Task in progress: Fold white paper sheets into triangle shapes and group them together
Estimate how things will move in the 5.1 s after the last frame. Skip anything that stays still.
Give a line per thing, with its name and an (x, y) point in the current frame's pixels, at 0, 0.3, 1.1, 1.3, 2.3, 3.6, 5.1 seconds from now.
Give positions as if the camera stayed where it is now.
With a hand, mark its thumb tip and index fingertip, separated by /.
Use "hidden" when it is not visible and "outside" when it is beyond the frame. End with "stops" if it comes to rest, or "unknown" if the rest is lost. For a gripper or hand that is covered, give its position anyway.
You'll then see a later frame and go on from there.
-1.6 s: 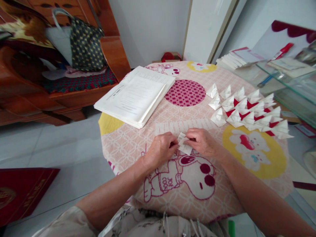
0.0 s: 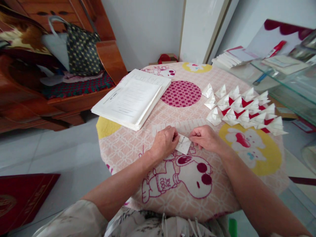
small folded white paper: (183, 144) (183, 144) (182, 144) (182, 144) (180, 145) (175, 145) (182, 143)
left hand: (176, 136)/(176, 138) (176, 136)/(176, 138) (176, 136)/(175, 138) (176, 135)/(175, 138) (173, 137)/(174, 137) (163, 143)/(168, 143) (172, 147)/(175, 149)
right hand: (190, 139)/(192, 143) (190, 138)/(192, 142) (185, 139)/(184, 143) (183, 140)/(183, 143) (182, 139)/(178, 140) (175, 141)/(177, 141) (195, 136)/(190, 137)

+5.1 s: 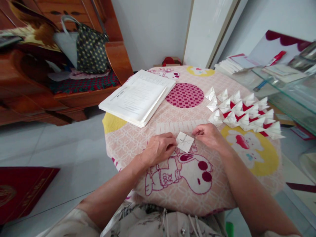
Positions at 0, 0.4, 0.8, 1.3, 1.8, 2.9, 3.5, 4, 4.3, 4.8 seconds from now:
small folded white paper: (184, 142) (185, 142) (184, 131) (187, 129) (182, 138) (184, 138) (184, 138) (186, 138) stops
left hand: (174, 145)/(177, 148) (182, 139)/(185, 134) (179, 131)/(177, 131) (183, 131)/(179, 131) (177, 137)/(180, 138) (178, 137)/(176, 140) (179, 136)/(175, 138) (180, 138)/(183, 139) (182, 144)/(184, 142) (181, 145)/(184, 142)
right hand: (196, 136)/(192, 137) (195, 133)/(190, 134) (190, 129)/(189, 134) (187, 131)/(187, 132) (187, 140)/(186, 146) (189, 139)/(191, 144) (188, 138)/(190, 143) (187, 138)/(189, 142) (189, 137)/(192, 141) (193, 140)/(195, 143)

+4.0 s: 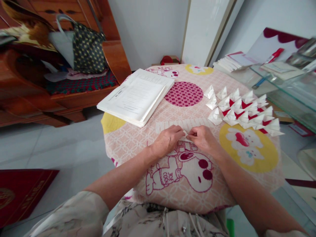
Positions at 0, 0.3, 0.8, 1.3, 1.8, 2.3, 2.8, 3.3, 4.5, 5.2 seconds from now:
small folded white paper: (186, 136) (187, 137) (187, 137) (186, 136) (188, 137) (181, 136) (181, 135) (182, 135) (192, 129) (191, 131)
left hand: (180, 137)/(182, 138) (182, 142)/(184, 140) (181, 144)/(184, 141) (181, 143)/(183, 141) (182, 142)/(185, 141) (173, 132)/(181, 134) (177, 137)/(183, 131) (176, 135)/(181, 131) (185, 134)/(182, 136) (190, 131)/(184, 133)
right hand: (187, 136)/(189, 140) (189, 135)/(192, 140) (193, 138)/(195, 141) (191, 140)/(191, 140) (191, 135)/(193, 135) (185, 139)/(187, 139) (185, 138)/(187, 138) (186, 138)/(187, 138) (193, 133)/(196, 138) (194, 134)/(198, 140)

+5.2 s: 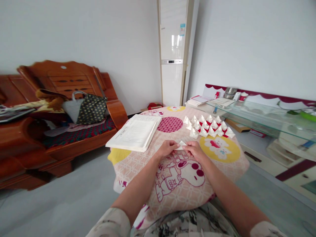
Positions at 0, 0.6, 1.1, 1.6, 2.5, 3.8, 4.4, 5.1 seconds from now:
right hand: (183, 147)/(187, 151) (182, 147)/(184, 151) (183, 145)/(185, 150) (183, 148)/(184, 151) (184, 147)/(179, 147) (183, 145)/(184, 149) (181, 145)/(183, 151) (179, 149)/(181, 155)

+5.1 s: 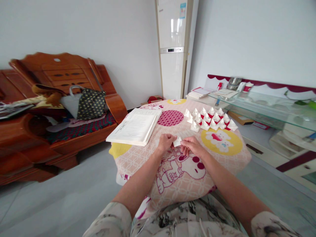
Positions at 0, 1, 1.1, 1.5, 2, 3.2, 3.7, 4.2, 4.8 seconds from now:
left hand: (177, 136)/(175, 142) (178, 135)/(179, 144) (178, 134)/(179, 144) (179, 135)/(177, 143) (181, 138)/(180, 139) (179, 137)/(177, 142) (180, 138)/(178, 142) (181, 137)/(179, 143) (177, 144)/(177, 142)
right hand: (179, 143)/(181, 149) (182, 141)/(185, 147) (182, 141)/(186, 147) (182, 141)/(185, 147) (185, 137)/(185, 139) (179, 145)/(182, 151) (179, 146)/(182, 151) (181, 141)/(184, 147) (183, 144)/(186, 148)

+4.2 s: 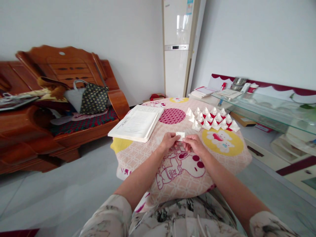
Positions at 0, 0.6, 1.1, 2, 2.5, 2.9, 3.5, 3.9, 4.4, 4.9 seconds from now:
small folded white paper: (180, 136) (180, 143) (180, 143) (180, 144) (180, 143) (180, 141) (182, 143) stops
left hand: (182, 135)/(179, 141) (178, 142)/(178, 140) (177, 147)/(179, 145) (176, 141)/(175, 142) (178, 140)/(175, 144) (179, 138)/(176, 141) (180, 140)/(178, 142) (182, 141)/(179, 144) (179, 147)/(181, 145) (182, 140)/(181, 140)

